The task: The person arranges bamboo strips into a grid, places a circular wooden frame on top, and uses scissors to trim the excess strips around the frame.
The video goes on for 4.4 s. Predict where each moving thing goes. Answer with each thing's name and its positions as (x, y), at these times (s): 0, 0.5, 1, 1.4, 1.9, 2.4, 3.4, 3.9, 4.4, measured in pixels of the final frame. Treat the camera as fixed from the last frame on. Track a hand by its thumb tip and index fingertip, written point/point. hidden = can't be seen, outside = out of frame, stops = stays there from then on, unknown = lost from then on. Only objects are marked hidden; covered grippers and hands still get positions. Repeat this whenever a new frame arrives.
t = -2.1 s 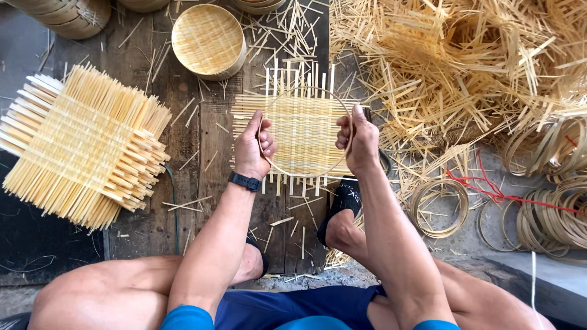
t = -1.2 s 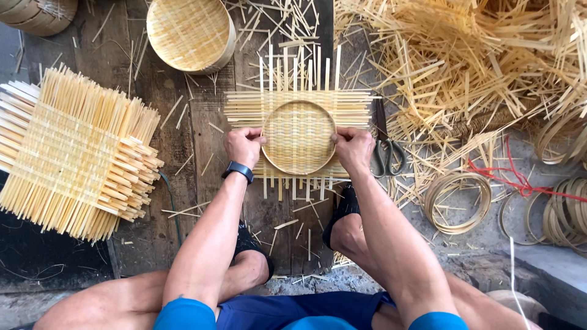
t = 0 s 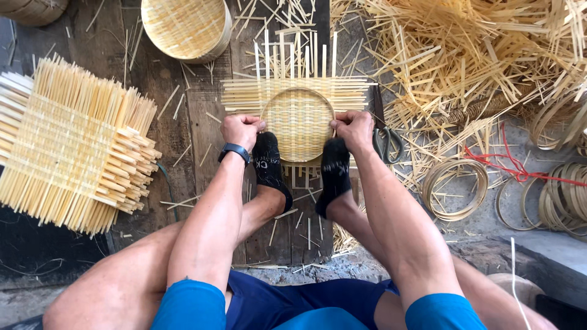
woven bamboo mat: (297, 119) (301, 111) (301, 110) (296, 128) (297, 125) (297, 128) (298, 132) (290, 127) (305, 132)
large metal scissors: (382, 128) (382, 128) (382, 128) (382, 128) (382, 128) (382, 128) (391, 144) (342, 148) (350, 147)
left hand: (263, 123)/(257, 121) (294, 99)/(291, 88) (297, 90)/(294, 88) (296, 89)/(294, 93) (299, 97)/(290, 90) (298, 151)/(311, 154) (309, 165)/(315, 121) (311, 158)/(293, 123) (318, 162)/(317, 127)
right hand: (334, 123)/(337, 116) (285, 166)/(285, 118) (283, 160)/(278, 132) (307, 95)/(306, 93) (344, 75)/(338, 79) (386, 156)/(390, 150) (375, 155)/(380, 162) (337, 161)/(344, 173) (352, 160)/(371, 152)

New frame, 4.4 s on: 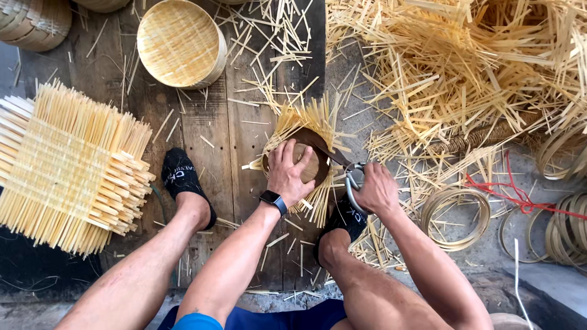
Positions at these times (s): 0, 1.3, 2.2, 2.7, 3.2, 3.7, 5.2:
round dark wooden mold: (298, 159) (305, 168) stops
large metal scissors: (349, 167) (356, 159) (354, 174) (348, 157) (353, 161) (353, 162) (379, 147)
left hand: (312, 183)/(311, 149) (321, 180)/(297, 148) (294, 194)/(319, 163) (317, 177)/(294, 142) (313, 185)/(304, 146) (315, 187)/(311, 149) (294, 141)/(283, 132)
right hand: (348, 182)/(370, 174) (357, 173)/(379, 160) (353, 165)/(365, 149) (358, 164)/(366, 156) (364, 161)/(369, 154) (358, 161)/(367, 155) (372, 170)/(394, 153)

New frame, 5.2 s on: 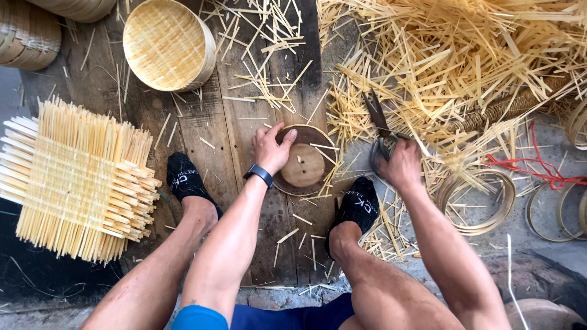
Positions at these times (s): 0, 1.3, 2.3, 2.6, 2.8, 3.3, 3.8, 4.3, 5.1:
bamboo hoop: (304, 160) (308, 164) (318, 149) (304, 153) (254, 143) (284, 151) (283, 141) (164, 41) (159, 42)
woven bamboo mat: hidden hidden (316, 149) (304, 153) (254, 143) (284, 151) (283, 141) (164, 41) (159, 42)
round dark wooden mold: (304, 162) (307, 163) (324, 162) (325, 165) (339, 159) (295, 153) stops
left hand: (294, 135)/(281, 126) (275, 157)/(275, 153) (313, 152)/(311, 139) (288, 140)/(290, 134) (215, 126)/(232, 142) (248, 124)/(255, 128) (319, 164)/(314, 150) (182, 92)/(187, 80) (180, 86)/(176, 71)
right hand: (378, 157)/(401, 137) (340, 167)/(338, 170) (313, 171)/(333, 152) (332, 172)/(338, 154) (347, 170)/(339, 161) (344, 164)/(335, 168) (335, 176)/(336, 175) stops

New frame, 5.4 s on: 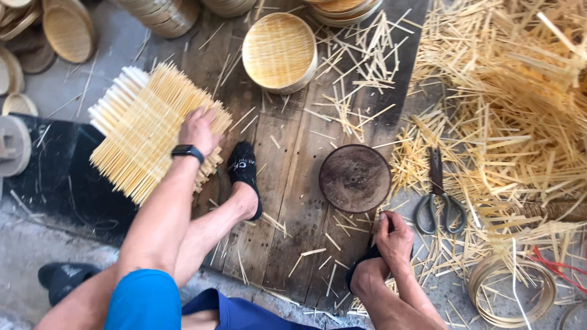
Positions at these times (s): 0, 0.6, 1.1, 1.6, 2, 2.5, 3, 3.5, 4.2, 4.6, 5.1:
woven bamboo mat: (160, 131) (150, 141) (139, 133) (357, 156) (363, 176) (367, 178) (362, 173) (365, 168) (369, 167) (365, 174) (365, 174)
bamboo hoop: hidden hidden hidden hidden hidden hidden hidden hidden outside (425, 232) (395, 273)
left hand: (223, 135)/(215, 108) (197, 172)/(194, 156) (125, 118)/(121, 132) (358, 219)/(359, 215) (346, 203)/(334, 172) (344, 194)/(331, 169) (345, 212)/(365, 184) (352, 218)/(370, 186) (387, 204)/(378, 173) (394, 179)/(401, 180) (385, 159)/(373, 207)
right hand: (382, 215)/(384, 213) (385, 215)/(387, 214) (384, 214)/(386, 212) (451, 217)/(412, 205) (403, 214)/(403, 209) (382, 209)/(404, 194) (377, 207)/(398, 191) (499, 262)/(512, 267) (548, 315)/(541, 314) (456, 247)/(483, 220) (388, 218)/(385, 205)

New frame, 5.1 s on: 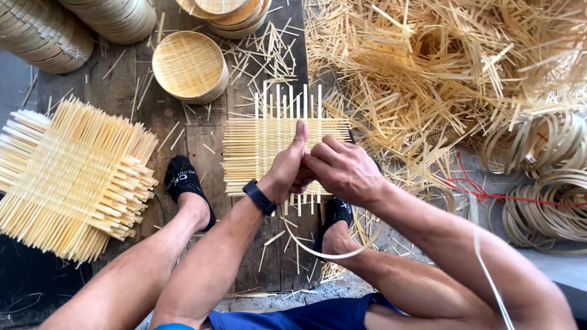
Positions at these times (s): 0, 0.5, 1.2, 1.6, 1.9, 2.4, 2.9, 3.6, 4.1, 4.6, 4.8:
woven bamboo mat: (284, 154) (284, 154) (284, 154) (284, 154) (284, 154) (284, 154) (284, 154) (284, 154) (284, 154) (284, 154) (302, 145)
bamboo hoop: (332, 213) (285, 154) (296, 158) (297, 170) (292, 157) (287, 154) (290, 157) (299, 165) (309, 155) (308, 157) (304, 157)
left hand: (297, 123)/(300, 168) (253, 118)/(270, 147) (249, 132)/(253, 146) (260, 140)/(262, 153) (254, 134)/(257, 148) (252, 141)/(248, 145) (258, 156)/(255, 149) (268, 161)/(265, 157) (279, 149)/(273, 147) (283, 152)/(276, 145) (300, 134)/(299, 122)
right hand: (314, 170)/(308, 160) (295, 158)/(304, 151) (331, 121)/(338, 142) (325, 129)/(339, 147) (332, 126)/(335, 147) (322, 149)/(324, 146) (321, 153)/(325, 148) (332, 157)/(335, 155) (340, 150)/(344, 147) (326, 159)/(339, 145) (292, 176)/(289, 153)

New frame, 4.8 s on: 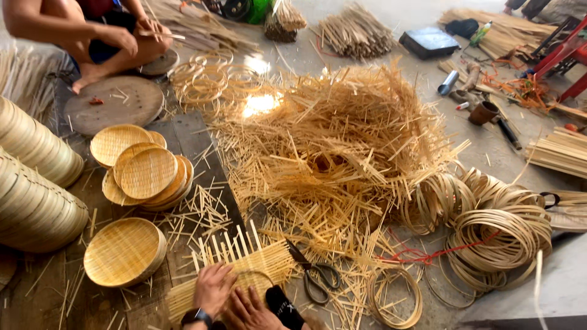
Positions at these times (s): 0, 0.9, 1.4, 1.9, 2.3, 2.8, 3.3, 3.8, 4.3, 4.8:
large metal scissors: (309, 269) (309, 269) (309, 269) (309, 269) (309, 269) (309, 269) (309, 269) (309, 269) (298, 278) (302, 307)
woven bamboo mat: (237, 289) (234, 297) (234, 292) (236, 324) (234, 320) (232, 314) (231, 308) (222, 301) (219, 313) (223, 307)
bamboo hoop: (243, 299) (238, 307) (236, 305) (235, 320) (233, 315) (230, 311) (230, 307) hidden hidden hidden
left hand: (233, 277)/(229, 266) (231, 280)/(228, 272) (226, 276)/(225, 273) (225, 279)/(223, 285) (224, 275)/(223, 284) (210, 276)/(210, 299) (228, 290)/(214, 294) outside/(231, 328) (253, 305)/(224, 287) (255, 309)/(227, 278)
right hand: (233, 327)/(223, 304) outside/(216, 319) outside/(209, 317) (231, 277)/(235, 281) (230, 271)/(238, 281) (233, 264)/(241, 271) (250, 248)/(254, 260) (318, 278)/(324, 280) (309, 304)/(311, 294) (296, 318)/(310, 308)

